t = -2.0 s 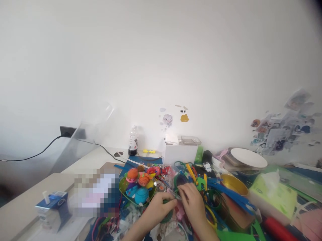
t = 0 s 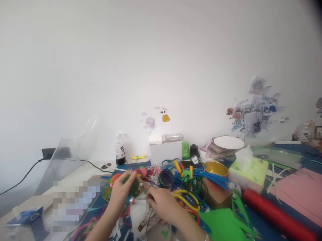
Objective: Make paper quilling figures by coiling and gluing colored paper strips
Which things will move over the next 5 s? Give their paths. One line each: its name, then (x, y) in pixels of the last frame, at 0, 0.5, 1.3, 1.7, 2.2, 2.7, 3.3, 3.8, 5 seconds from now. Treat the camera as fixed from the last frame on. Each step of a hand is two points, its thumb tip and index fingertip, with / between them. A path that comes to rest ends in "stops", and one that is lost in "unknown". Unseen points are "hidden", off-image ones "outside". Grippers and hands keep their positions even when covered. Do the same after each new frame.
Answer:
green paper coil with red center: (132, 186) (138, 186) (148, 188) (150, 189) (148, 187) (144, 186) stops
thin white tape roll: (142, 195) (152, 185) (150, 177) (149, 179) (153, 182) (151, 180) (151, 181) (150, 182) (152, 185)
left hand: (138, 172)/(139, 181) (148, 181)/(149, 183) (153, 186)/(154, 183) (154, 188)/(156, 186) (154, 184)/(154, 183) (151, 181)/(151, 182) stops
right hand: (150, 199)/(146, 202) (157, 183)/(156, 182) (159, 181)/(157, 181) (159, 181)/(157, 180) (160, 178)/(159, 181) (158, 180)/(158, 179) (159, 183)/(156, 184) (157, 186)/(152, 189) (160, 180)/(155, 174)

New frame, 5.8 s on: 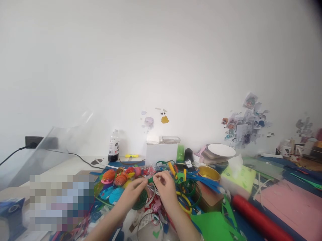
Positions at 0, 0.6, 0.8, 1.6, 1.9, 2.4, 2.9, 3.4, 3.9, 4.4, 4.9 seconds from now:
thin white tape roll: (148, 195) (147, 194) (148, 194) (149, 196) (149, 195) (149, 194) (150, 194) (154, 178) (151, 193) stops
left hand: (150, 178)/(150, 195) (147, 177)/(149, 193) (147, 177)/(150, 194) (154, 183)/(154, 191) (152, 182)/(153, 190) (152, 181)/(151, 195) (152, 183)/(150, 196) (151, 181)/(151, 191) (153, 184)/(150, 196) (147, 179)/(149, 187) (149, 183)/(151, 187)
right hand: (155, 177)/(153, 179) (154, 178)/(151, 175) (156, 177)/(153, 174) (156, 179)/(153, 176) (155, 180)/(153, 174) (155, 177)/(153, 180) (157, 176)/(156, 178) (155, 182)/(149, 183) (153, 181)/(147, 180) (151, 179)/(151, 180) (152, 183)/(147, 182)

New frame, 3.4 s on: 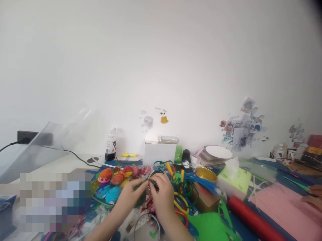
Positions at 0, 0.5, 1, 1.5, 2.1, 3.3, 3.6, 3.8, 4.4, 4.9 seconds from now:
green paper coil with red center: (140, 197) (141, 198) (140, 196) (141, 195) (139, 194) (138, 200) (138, 200) (137, 199) (131, 190) (131, 191)
thin white tape roll: (152, 178) (149, 193) (147, 193) (147, 192) (145, 195) (147, 198) (147, 196) (146, 195) (141, 196) (138, 198)
left hand: (149, 180)/(149, 191) (151, 184)/(148, 196) (146, 179)/(147, 187) (147, 182)/(149, 187) (145, 187)/(141, 196) (146, 184)/(148, 192) (146, 183)/(147, 193) (146, 180)/(145, 195) (136, 171)/(143, 175) (135, 173)/(138, 178)
right hand: (153, 181)/(147, 182) (151, 181)/(145, 180) (150, 179)/(150, 180) (150, 183)/(145, 182) (150, 188)/(147, 193) (154, 174)/(148, 182) (152, 178)/(148, 182) (155, 177)/(150, 181) (149, 185)/(142, 188) (144, 189)/(136, 192)

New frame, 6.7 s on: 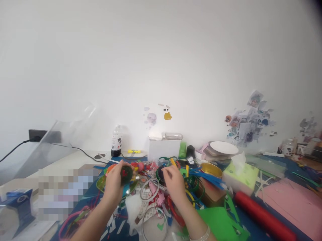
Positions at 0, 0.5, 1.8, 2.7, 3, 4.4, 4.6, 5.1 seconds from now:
green paper coil with red center: (126, 174) (145, 195) (145, 184) (138, 178) (143, 178) (148, 177) stops
thin white tape roll: (149, 190) (151, 187) (148, 173) (148, 186) stops
long green paper strip: (194, 187) (194, 187) (194, 187) (168, 183) (160, 185) (161, 203) stops
left hand: (127, 161)/(130, 167) (150, 197)/(147, 197) (152, 183)/(150, 187) (141, 165)/(144, 173) (137, 167)/(145, 165) (151, 175)/(151, 173) (152, 174)/(151, 173) (155, 176)/(151, 173)
right hand: (166, 171)/(161, 174) (159, 182)/(154, 183) (153, 180)/(150, 180) (162, 170)/(156, 175) (153, 179)/(149, 173) (158, 176)/(155, 177) stops

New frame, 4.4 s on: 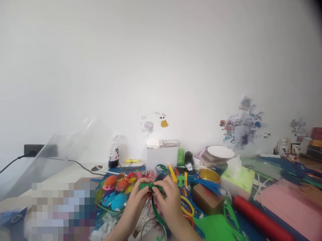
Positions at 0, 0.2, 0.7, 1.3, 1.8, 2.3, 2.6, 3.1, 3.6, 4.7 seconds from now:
green paper coil with red center: (145, 187) (146, 187) (146, 187) (142, 188) (147, 186) (149, 187) (145, 196) (119, 181) (127, 180) (135, 186)
long green paper strip: (157, 212) (157, 212) (156, 214) (157, 219) (158, 219) (163, 219) (161, 218) (142, 206) (145, 207) (151, 201)
left hand: (149, 185)/(149, 182) (149, 184)/(148, 182) (152, 186)/(149, 183) (144, 186)/(144, 180) (149, 184)/(150, 180) (148, 178)/(152, 185) (149, 181)/(151, 186) (121, 171)/(123, 170) (127, 169)/(131, 167) (142, 175)/(140, 176)
right hand: (156, 186)/(153, 187) (156, 186)/(153, 187) (156, 187)/(153, 187) (153, 191)/(150, 187) (156, 185)/(150, 183) (158, 183)/(152, 179) (155, 193)/(150, 182) (152, 196)/(149, 185) (148, 196)/(145, 202) (149, 195)/(148, 185)

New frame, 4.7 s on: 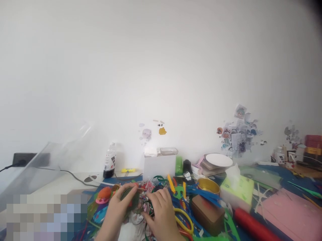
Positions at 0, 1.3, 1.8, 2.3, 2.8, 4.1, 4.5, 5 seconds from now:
green paper coil with red center: (131, 199) (126, 197) (120, 194) (125, 198) (123, 195) (138, 203) (145, 199) (147, 198)
long green paper strip: (148, 215) (154, 216) (155, 200) (147, 205) (151, 197) (150, 211) (155, 232) (156, 228)
left hand: (139, 186)/(137, 187) (131, 182)/(129, 182) (126, 181)/(122, 180) (129, 182)/(128, 183) (128, 182)/(126, 181) (141, 189)/(143, 189) (140, 192)/(142, 190) (145, 190)/(147, 199)
right hand: (146, 209)/(145, 197) (153, 193)/(150, 194) (158, 198)/(153, 199) (148, 216)/(140, 216) (151, 199)/(151, 193) (150, 207)/(143, 193) (151, 200)/(149, 184) (154, 197)/(150, 183)

